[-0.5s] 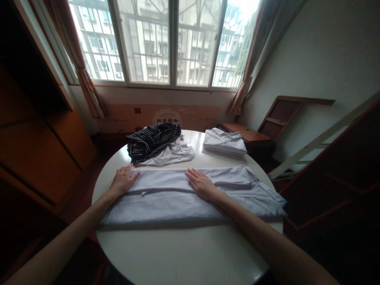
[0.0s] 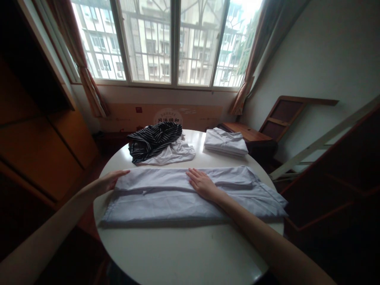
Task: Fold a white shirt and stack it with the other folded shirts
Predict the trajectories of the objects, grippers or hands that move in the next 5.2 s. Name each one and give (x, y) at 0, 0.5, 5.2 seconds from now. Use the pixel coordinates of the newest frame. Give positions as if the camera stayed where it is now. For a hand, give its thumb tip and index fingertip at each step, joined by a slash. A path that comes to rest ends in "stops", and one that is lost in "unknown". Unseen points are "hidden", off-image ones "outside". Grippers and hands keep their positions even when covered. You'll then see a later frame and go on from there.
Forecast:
white collared shirt: (190, 197) (191, 196) (217, 192)
left hand: (130, 172)/(134, 176) (132, 184)/(135, 184) (191, 187)/(189, 175)
right hand: (189, 181)/(186, 173) (185, 181)/(182, 174) (210, 166)/(203, 168)

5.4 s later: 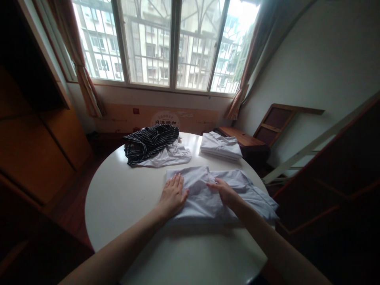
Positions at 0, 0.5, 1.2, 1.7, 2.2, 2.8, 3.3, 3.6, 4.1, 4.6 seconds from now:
left hand: (187, 190)/(184, 179) (186, 190)/(188, 182) (185, 195)/(192, 186) (203, 189)/(206, 185) (214, 203)/(212, 187) (175, 172)/(176, 169) (174, 171)/(174, 174) (174, 171)/(174, 174) (173, 172)/(173, 174) (177, 171)/(178, 172)
right hand: (207, 182)/(204, 180) (208, 189)/(212, 195) (207, 190)/(211, 191) (209, 191)/(213, 194) (212, 185)/(215, 190) (213, 189)/(216, 190) (218, 212)/(223, 217) (223, 213)/(227, 218) (221, 216)/(225, 212) (215, 185)/(214, 186)

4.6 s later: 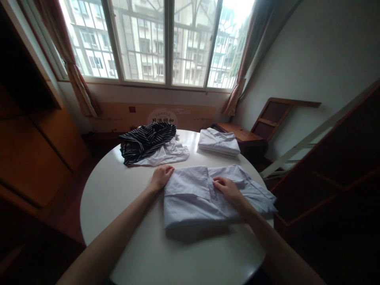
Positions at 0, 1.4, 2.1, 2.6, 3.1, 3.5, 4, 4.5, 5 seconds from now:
white collared shirt: (214, 196) (214, 194) (212, 198) (213, 197) (214, 194) (214, 194) (214, 194) (216, 192) (220, 189)
left hand: (174, 169)/(175, 170) (191, 165)/(191, 163) (185, 181)/(180, 171) (196, 197)/(194, 181) (215, 235)/(227, 218) (214, 228)/(226, 219) (215, 235)/(225, 219) (209, 205)/(214, 192) (219, 208)/(219, 189)
right hand: (213, 182)/(212, 183) (196, 165)/(192, 164) (193, 177)/(197, 169) (197, 176)/(199, 168) (196, 176)/(199, 168) (197, 175)/(198, 168) (219, 170)/(217, 166) (240, 173)/(248, 181) (240, 171)/(242, 172)

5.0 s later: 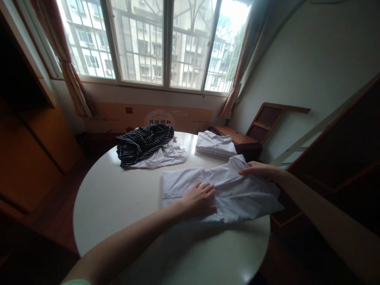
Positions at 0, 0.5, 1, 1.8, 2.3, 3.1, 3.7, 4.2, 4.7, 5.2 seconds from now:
white collared shirt: (220, 192) (200, 194) (188, 201) (170, 218) (170, 212) (172, 206) stops
left hand: (218, 212)/(218, 192) (210, 249)/(213, 219) (200, 237)/(211, 234) (142, 183)/(148, 190) (156, 180)/(154, 180) (159, 173)/(157, 171) (157, 175)/(159, 173) (156, 170)/(158, 173) (156, 175)/(155, 176) (154, 172)/(154, 173)
right hand: (239, 174)/(240, 175) (197, 166)/(201, 166) (182, 166)/(182, 172) (206, 189)/(206, 195) (194, 185)/(191, 182) (196, 179)/(201, 184) (197, 179)/(200, 185) stops

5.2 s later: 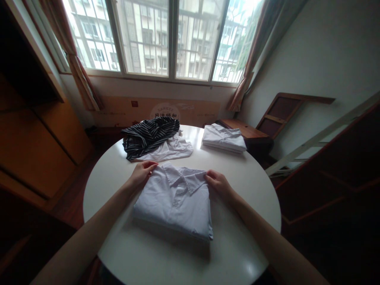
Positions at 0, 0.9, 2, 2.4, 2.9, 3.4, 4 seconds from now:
white collared shirt: (176, 199) (191, 187) (187, 176) stops
left hand: (159, 165)/(159, 166) (168, 183)/(156, 185) (158, 194)/(163, 191) (161, 190)/(166, 189) (159, 184)/(162, 187) (159, 186)/(161, 187) (161, 190)/(160, 193)
right hand: (205, 176)/(205, 181) (216, 169)/(219, 173) (214, 194)/(217, 200) (215, 199)/(216, 201) (216, 198)/(219, 201) (216, 197)/(216, 199) (219, 196)/(216, 198)

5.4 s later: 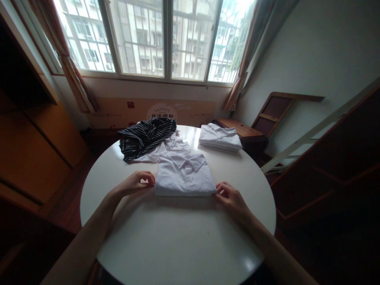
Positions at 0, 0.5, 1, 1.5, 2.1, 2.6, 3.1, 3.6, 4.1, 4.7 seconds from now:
left hand: (155, 186)/(153, 189) (161, 194)/(161, 194) (160, 189)/(158, 190) (160, 186)/(155, 193) (156, 191)/(159, 189) (157, 190)/(157, 187) (157, 190)/(157, 187) (156, 190)/(152, 188) (156, 192)/(149, 191) (154, 187)/(152, 189)
right hand: (214, 193)/(216, 196) (216, 188)/(212, 189) (216, 193)/(213, 190) (212, 195)/(213, 196) (212, 199)/(210, 195) (212, 197)/(212, 190) (213, 196)/(215, 191) (214, 196)/(223, 192) (213, 197)/(221, 195) (215, 196)/(213, 188)

